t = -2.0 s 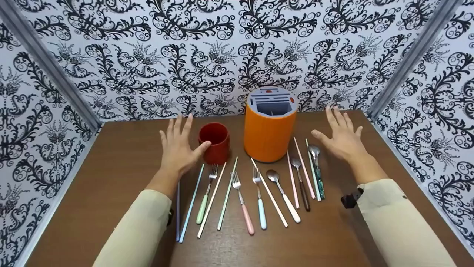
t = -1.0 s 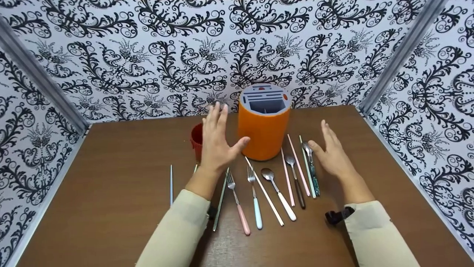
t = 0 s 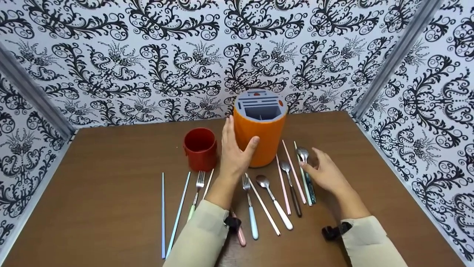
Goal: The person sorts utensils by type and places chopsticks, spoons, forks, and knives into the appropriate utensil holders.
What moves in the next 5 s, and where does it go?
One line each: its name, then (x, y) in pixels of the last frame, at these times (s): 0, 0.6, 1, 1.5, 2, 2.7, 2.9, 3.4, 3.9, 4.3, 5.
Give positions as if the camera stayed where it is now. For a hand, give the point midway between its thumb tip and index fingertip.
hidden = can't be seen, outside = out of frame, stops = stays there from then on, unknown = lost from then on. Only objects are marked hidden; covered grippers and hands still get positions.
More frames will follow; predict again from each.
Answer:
spoon with dark green patterned handle: (307, 174) (307, 174) (308, 175) (309, 175) (309, 174) (310, 173) (310, 171) (311, 165) (312, 159) (310, 158) (308, 146)
right hand: (309, 156) (307, 165) (308, 173) (309, 175) (310, 175) (311, 174) (312, 174) (311, 168) (310, 167) (308, 164) (304, 151)

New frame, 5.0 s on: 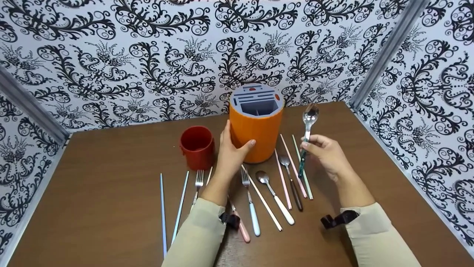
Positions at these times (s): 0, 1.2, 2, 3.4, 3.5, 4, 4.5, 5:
spoon with dark green patterned handle: (307, 139) (293, 91) (279, 73) (251, 97) (251, 99) (246, 104) (246, 104) (238, 105)
right hand: (302, 144) (288, 95) (273, 76) (250, 104) (250, 105) (251, 107) (253, 107) (256, 106)

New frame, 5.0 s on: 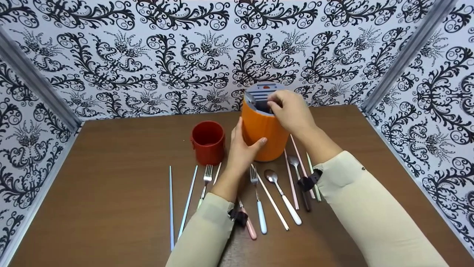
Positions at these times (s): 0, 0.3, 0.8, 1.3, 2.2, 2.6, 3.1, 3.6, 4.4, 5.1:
pale green chopstick: (312, 169) (312, 169) (312, 169) (312, 169) (312, 169) (312, 169) (312, 169) (319, 161) stops
right hand: (270, 104) (274, 104) (295, 110) (303, 131) (306, 147) (306, 151) (309, 156) (311, 162) (313, 169) (317, 170)

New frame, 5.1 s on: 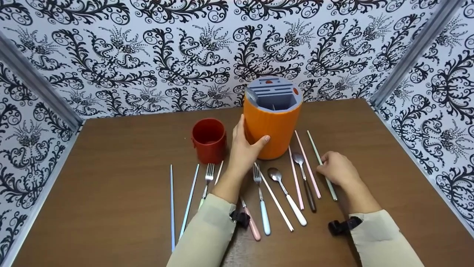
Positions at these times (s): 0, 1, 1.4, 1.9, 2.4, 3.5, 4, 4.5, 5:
pale green chopstick: (322, 165) (320, 158) (321, 154) (321, 148) (321, 145) (330, 122) (336, 96) (342, 76) (340, 72)
right hand: (323, 168) (320, 160) (322, 157) (322, 153) (322, 150) (328, 126) (333, 102) (335, 82) (328, 80)

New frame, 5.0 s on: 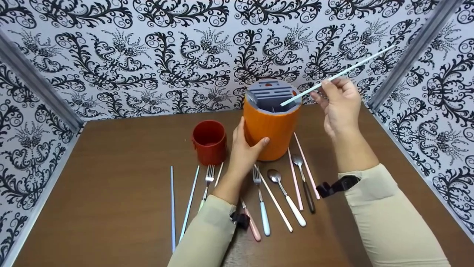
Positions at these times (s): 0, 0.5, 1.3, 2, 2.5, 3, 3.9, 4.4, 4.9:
pale green chopstick: (338, 76) (320, 81) (310, 79) (292, 94) stops
right hand: (326, 83) (312, 87) (303, 90) (301, 91) (307, 94) (307, 107) (312, 136) (308, 141) (307, 147)

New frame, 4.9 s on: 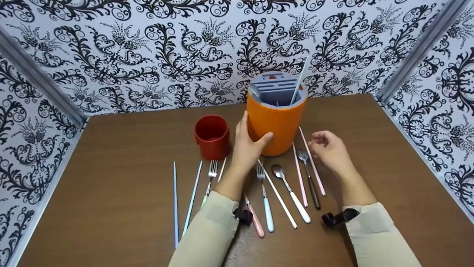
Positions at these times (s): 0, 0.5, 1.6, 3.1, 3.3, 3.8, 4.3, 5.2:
pink chopstick: (312, 160) (312, 160) (313, 161) (316, 155) (317, 152) (320, 143) (322, 139) (328, 124)
right hand: (313, 142) (312, 151) (312, 159) (317, 154) (318, 151) (321, 142) (323, 139) (327, 125)

